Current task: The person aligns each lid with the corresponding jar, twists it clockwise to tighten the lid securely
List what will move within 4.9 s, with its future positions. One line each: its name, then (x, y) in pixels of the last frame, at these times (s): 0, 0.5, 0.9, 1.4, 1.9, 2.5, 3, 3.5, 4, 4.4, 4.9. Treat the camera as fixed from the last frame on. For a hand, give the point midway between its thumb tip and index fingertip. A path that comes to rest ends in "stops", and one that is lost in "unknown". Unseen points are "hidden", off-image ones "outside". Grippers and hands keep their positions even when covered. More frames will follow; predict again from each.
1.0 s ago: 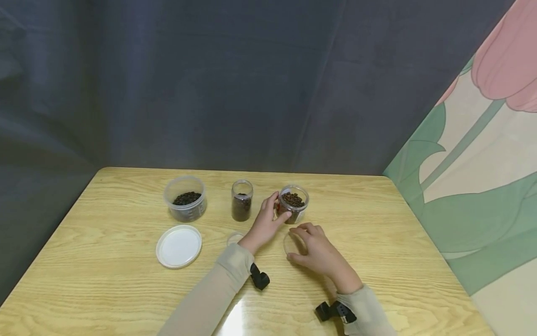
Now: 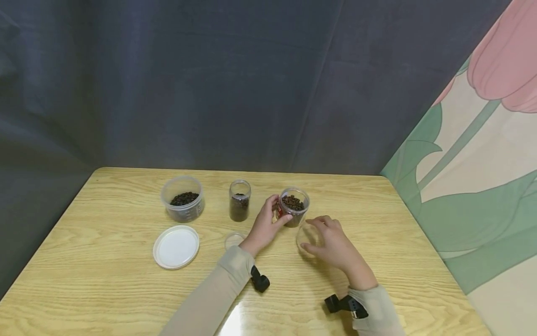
clear coffee bean jar with red label: (293, 207) (291, 210) (291, 214) (290, 216) (291, 219) stops
large clear plastic lid: (310, 240) (316, 233) (321, 225) (324, 218) (327, 216) (325, 213) (320, 211) (312, 212) (301, 212) (297, 211) (294, 211)
left hand: (290, 204) (290, 207) (289, 211) (288, 215) (288, 218) stops
right hand: (311, 233) (318, 225) (322, 219) (327, 213) (330, 208) (331, 211) (328, 214) (317, 219) (307, 219) (304, 218) (301, 219)

